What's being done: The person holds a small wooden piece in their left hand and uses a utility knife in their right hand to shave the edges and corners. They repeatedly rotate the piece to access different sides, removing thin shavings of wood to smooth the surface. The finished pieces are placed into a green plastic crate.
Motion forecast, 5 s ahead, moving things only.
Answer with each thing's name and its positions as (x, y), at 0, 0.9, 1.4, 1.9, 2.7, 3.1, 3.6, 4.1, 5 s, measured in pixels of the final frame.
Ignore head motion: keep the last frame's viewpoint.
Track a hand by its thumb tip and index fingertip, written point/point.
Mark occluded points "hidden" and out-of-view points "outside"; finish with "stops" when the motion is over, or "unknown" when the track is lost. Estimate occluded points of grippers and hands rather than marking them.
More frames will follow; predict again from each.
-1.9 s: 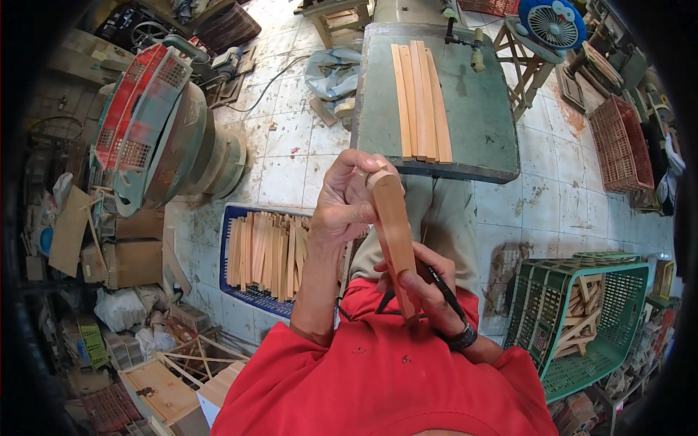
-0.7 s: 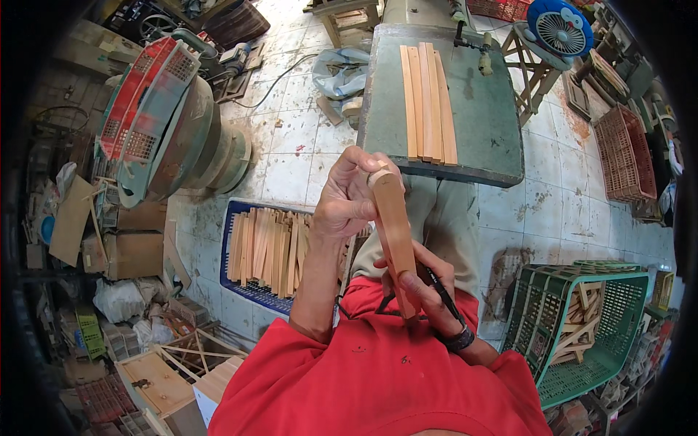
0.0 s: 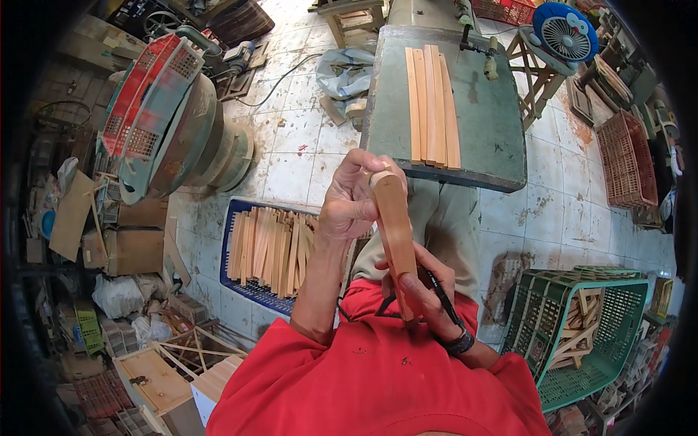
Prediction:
black pen: (441, 294) (439, 298) (440, 299) (441, 294) (504, 219) (513, 198) (514, 199) (503, 141) (408, 91)
short wooden piece with rounded end: (396, 229) (391, 232) (391, 231) (395, 221) (395, 225) (406, 229) (407, 230) (421, 235) (421, 246)
long wooden slat: (397, 249) (390, 245) (390, 243) (393, 234) (399, 249) (407, 253) (407, 255) (411, 251) (410, 258)
left hand: (373, 213)/(372, 158) (368, 219)/(372, 130) (370, 218)/(370, 128) (372, 212)/(391, 140) (408, 219)/(405, 180) (421, 224)/(415, 178) (423, 225)/(416, 183) (439, 204)/(421, 186) (432, 203)/(421, 187)
right hand: (403, 275)/(394, 235) (399, 278)/(393, 237) (399, 277)/(393, 237) (404, 270)/(397, 232) (495, 213)/(479, 169) (439, 180)/(437, 171) (445, 186)/(443, 177) (428, 159)/(421, 147) (381, 158)/(424, 153)

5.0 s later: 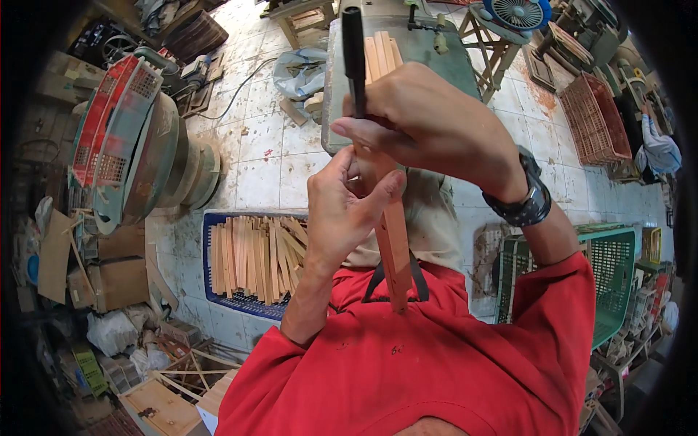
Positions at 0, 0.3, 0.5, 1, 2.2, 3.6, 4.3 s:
black pen: (354, 65) (356, 45) (499, 120) (417, 259) hidden (510, 252) (433, 261)
short wooden piece with rounded end: (393, 218) (395, 213) (385, 208) (398, 195) (564, 252) (514, 209) (406, 199)
long wooden slat: (384, 231) (388, 227) (377, 223) (378, 201) hidden hidden hidden
long wooden slat: (370, 60) (370, 60) (370, 60) (370, 60) (370, 60) (367, 87) (367, 138)
left hand: (396, 173)/(384, 161) (400, 174)/(387, 160) (389, 176)/(380, 153) (383, 162)/(380, 142) (553, 343)/(580, 341) (376, 76)/(376, 84) (363, 110)/(326, 71)
right hand: (336, 131)/(379, 123) (351, 104)/(380, 98) (425, 102)/(414, 108) (381, 229)/(390, 202) (560, 260)/(562, 252) (504, 217)/(507, 204) (404, 234)/(409, 209)

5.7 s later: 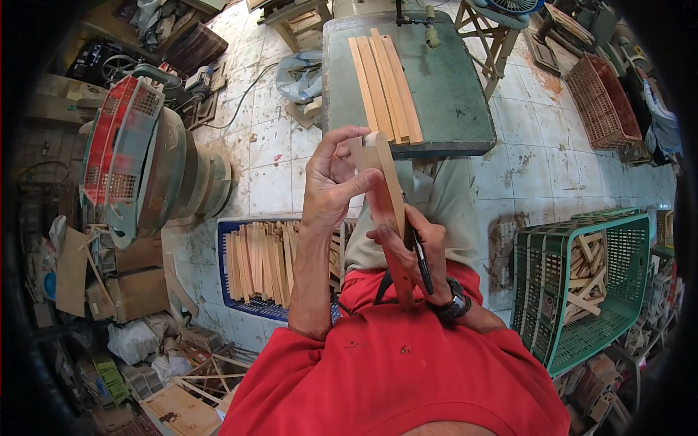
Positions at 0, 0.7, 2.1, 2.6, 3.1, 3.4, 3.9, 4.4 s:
black pen: (422, 265) (428, 256) (433, 265) (436, 274) (425, 288) (456, 240) (464, 155) (461, 149)
short wooden piece with rounded end: (389, 196) (382, 204) (376, 209) (375, 205) (365, 211) (361, 208) (376, 214) (376, 215)
long wooden slat: (378, 213) (372, 219) (365, 221) (366, 218) (363, 221) (367, 228) (374, 234) (377, 234)
left hand: (379, 177)/(362, 129) (366, 178)/(349, 134) (345, 179)/(335, 138) (351, 182)/(360, 143) (368, 185)/(362, 155) (369, 191)/(363, 154) (382, 192)/(373, 151) (381, 195)/(373, 152)
right hand: (379, 229)/(384, 212) (396, 244)/(377, 218) (395, 252)/(372, 229) (390, 255)/(379, 216) (379, 271)/(382, 226) (441, 206)/(430, 169) (397, 155)/(389, 143) (386, 155)/(381, 146)

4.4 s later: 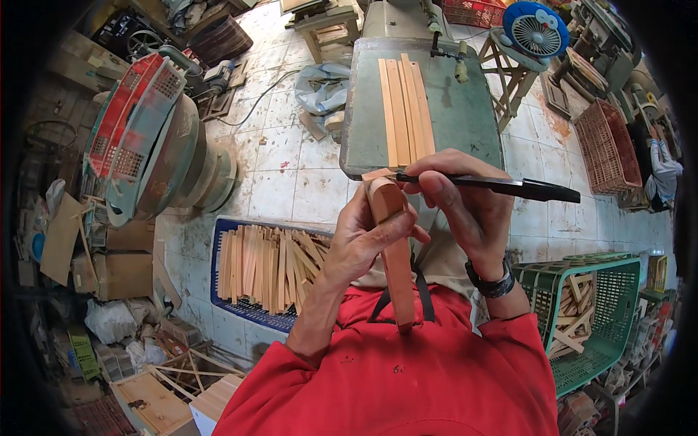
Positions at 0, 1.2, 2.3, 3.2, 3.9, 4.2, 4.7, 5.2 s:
black pen: (485, 184) (451, 138) (431, 94) (429, 293) (496, 237) (495, 269) (431, 278) (422, 280)
short wooden piece with rounded end: (394, 234) (403, 242) (403, 242) (415, 235) (471, 201) (488, 230) (410, 210) (399, 215)
long wooden slat: (392, 253) (393, 256) (394, 255) (393, 232) (454, 205) (377, 186) (396, 223) (386, 228)
left hand: (403, 216)/(398, 174) (416, 195)/(408, 170) (417, 193)/(407, 173) (369, 165)/(408, 164) (431, 269)/(441, 256) (350, 171)/(299, 102) (399, 185)/(387, 137) (392, 193)/(386, 148)
right hand: (419, 180)/(414, 171) (381, 164)/(397, 166) (392, 122)/(413, 141) (400, 263)/(407, 243) (473, 195)/(453, 181) (483, 235)/(480, 219) (399, 248)/(401, 220) (388, 252)/(390, 232)

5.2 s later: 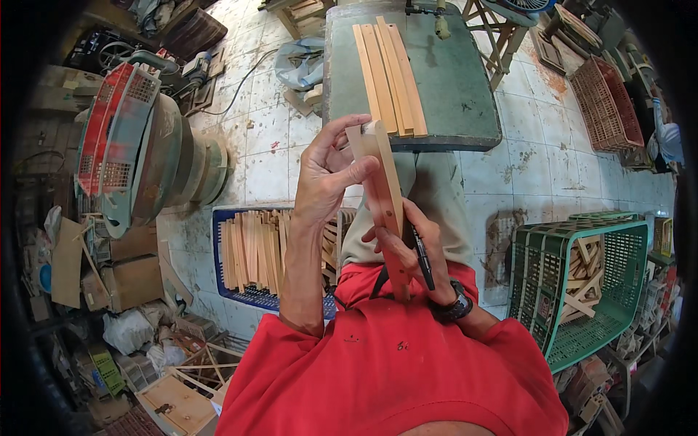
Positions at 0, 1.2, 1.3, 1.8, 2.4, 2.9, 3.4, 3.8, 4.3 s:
black pen: (421, 256) (408, 259) (409, 259) (409, 265) (403, 261) (407, 267) (405, 275) (407, 275) (466, 236)
short wooden piece with rounded end: (388, 187) (361, 206) (359, 206) (364, 207) (369, 200) (372, 204) (363, 212) stops
long wooden slat: (375, 204) (358, 216) (356, 217) (357, 217) (362, 218) (364, 216) (360, 224) (366, 222) (366, 230)
left hand: (376, 165)/(365, 117) (331, 202)/(327, 140) (330, 204)/(325, 141) (338, 199)/(327, 141) (342, 181)/(333, 129) (342, 192)/(340, 128) (306, 174)/(358, 165) (317, 168)/(367, 163) (317, 171)/(367, 167)
right hand: (381, 229)/(381, 206) (368, 261)/(372, 210) (368, 261)/(372, 210) (368, 264)/(378, 209) (379, 252)/(378, 206) (381, 272)/(375, 211) (381, 270)/(379, 225) (379, 265)/(384, 222) (457, 206)/(472, 156)

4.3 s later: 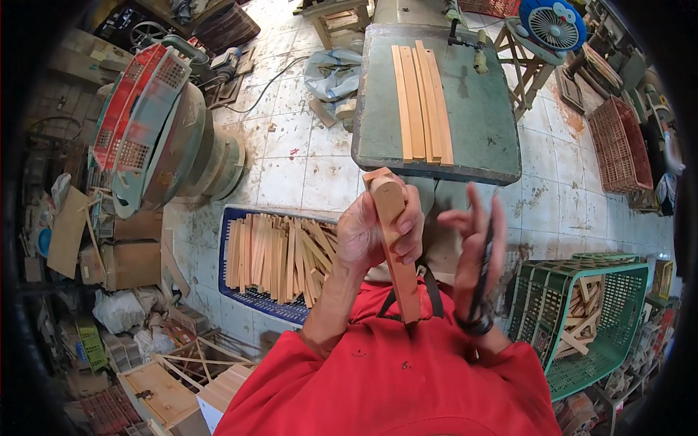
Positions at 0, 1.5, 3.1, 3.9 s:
black pen: (483, 267) (490, 176) (498, 162) (386, 103)
left hand: (356, 189)/(403, 192) (356, 192)/(414, 181) (366, 189)/(417, 197) (376, 183)/(416, 190)
right hand: (480, 238)/(497, 192) (420, 173)/(413, 170) (428, 160)/(424, 158) (363, 174)/(407, 161)

